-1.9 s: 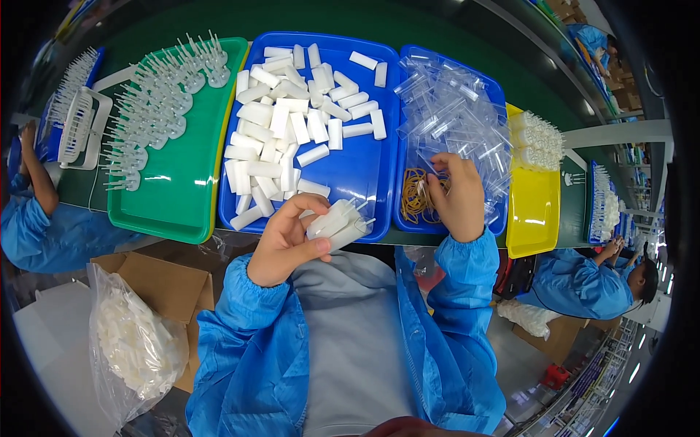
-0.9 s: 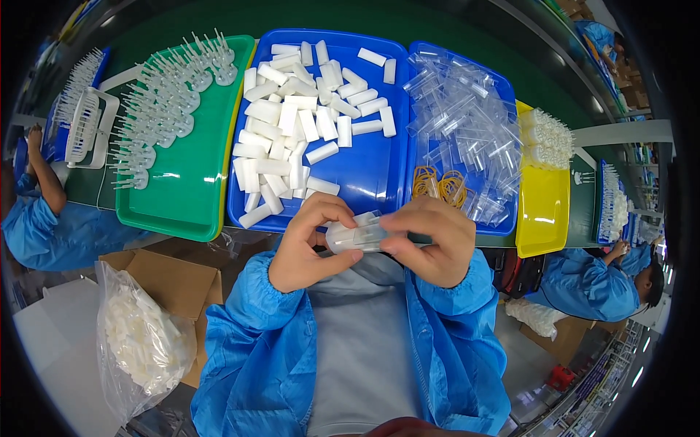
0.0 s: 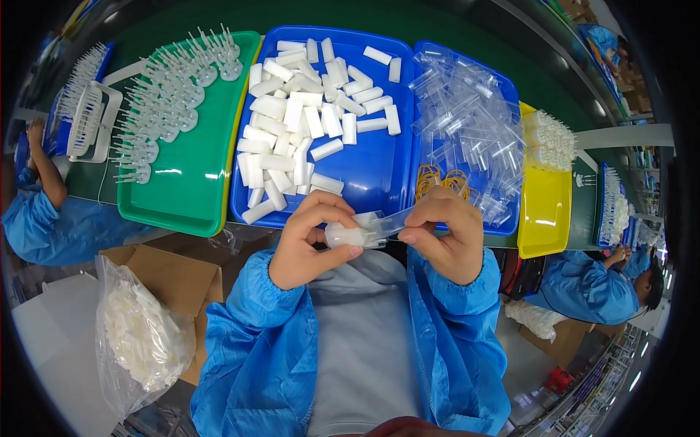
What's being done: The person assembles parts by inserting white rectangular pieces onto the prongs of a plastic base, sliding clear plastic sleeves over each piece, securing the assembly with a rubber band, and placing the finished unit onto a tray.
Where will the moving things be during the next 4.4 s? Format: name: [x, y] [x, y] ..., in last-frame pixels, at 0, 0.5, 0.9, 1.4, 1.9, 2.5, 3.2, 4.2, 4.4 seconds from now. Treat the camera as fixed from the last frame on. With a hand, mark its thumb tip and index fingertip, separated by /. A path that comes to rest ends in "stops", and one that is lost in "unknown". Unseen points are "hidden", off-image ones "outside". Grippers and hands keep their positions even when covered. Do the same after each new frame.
clear plastic sleeve: [394, 222] [392, 226] [389, 228] [389, 227] [382, 234] [375, 227] hidden hidden hidden
left hand: [359, 250]/[356, 227] [355, 249]/[356, 222] [355, 250]/[356, 222] [355, 248]/[355, 222] [358, 241]/[356, 233] [324, 229]/[343, 205] [330, 235]/[339, 220] [359, 254]/[357, 218] [363, 252]/[361, 222]
right hand: [398, 236]/[409, 221] [403, 240]/[404, 215] [401, 242]/[407, 188] [405, 237]/[401, 214] [394, 246]/[399, 237] [406, 241]/[408, 220] [437, 192]/[440, 173] [381, 243]/[390, 201] [376, 245]/[399, 180]

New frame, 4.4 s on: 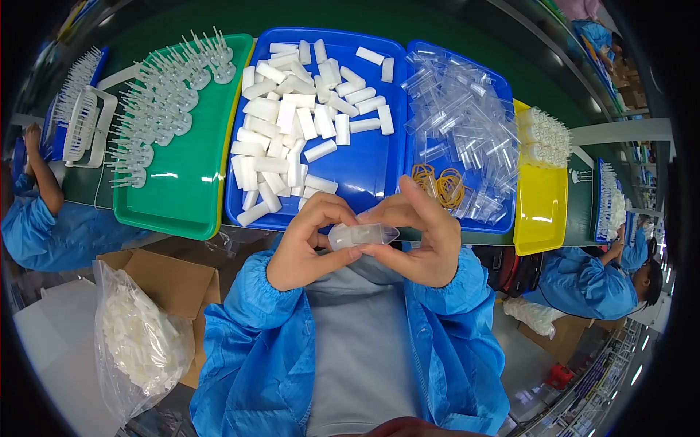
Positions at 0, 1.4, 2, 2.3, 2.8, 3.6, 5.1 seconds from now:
pronged base with white pieces: [353, 235] [349, 232] [339, 229] [337, 228] [340, 249] [340, 228] [340, 230]
clear plastic sleeve: [369, 234] [374, 229] [373, 227] [363, 222] [351, 239] hidden hidden
left hand: [358, 252]/[355, 223] [352, 246]/[353, 228] [348, 242]/[344, 218] [316, 232]/[333, 200] [301, 233]/[347, 221] [324, 248]/[325, 219] [363, 250]/[345, 174]
right hand: [370, 245]/[390, 180] [390, 242]/[391, 225] [388, 246]/[383, 223] [395, 235]/[388, 212] [380, 253]/[369, 228] [435, 192]/[433, 177] [397, 235]/[382, 187]

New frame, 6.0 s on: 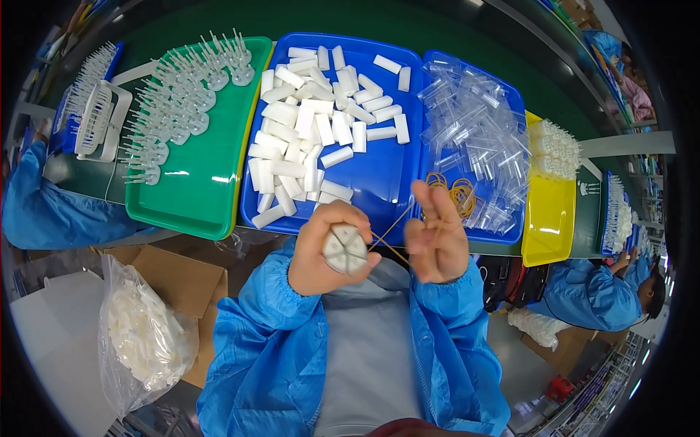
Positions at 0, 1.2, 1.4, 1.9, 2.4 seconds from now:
pronged base with white pieces: [345, 249] [352, 235] [358, 237] [370, 240] [369, 259]
yellow rubber band: [383, 240] [344, 257] [347, 259] hidden hidden
left hand: [377, 261]/[358, 218] [383, 268]/[380, 224] [385, 278]/[386, 239] [384, 269]/[385, 215] [377, 282]/[397, 226]
right hand: [447, 233]/[436, 204] [359, 263]/[361, 240] [363, 265]/[366, 250] [369, 257]/[371, 257] [371, 254]/[369, 235]

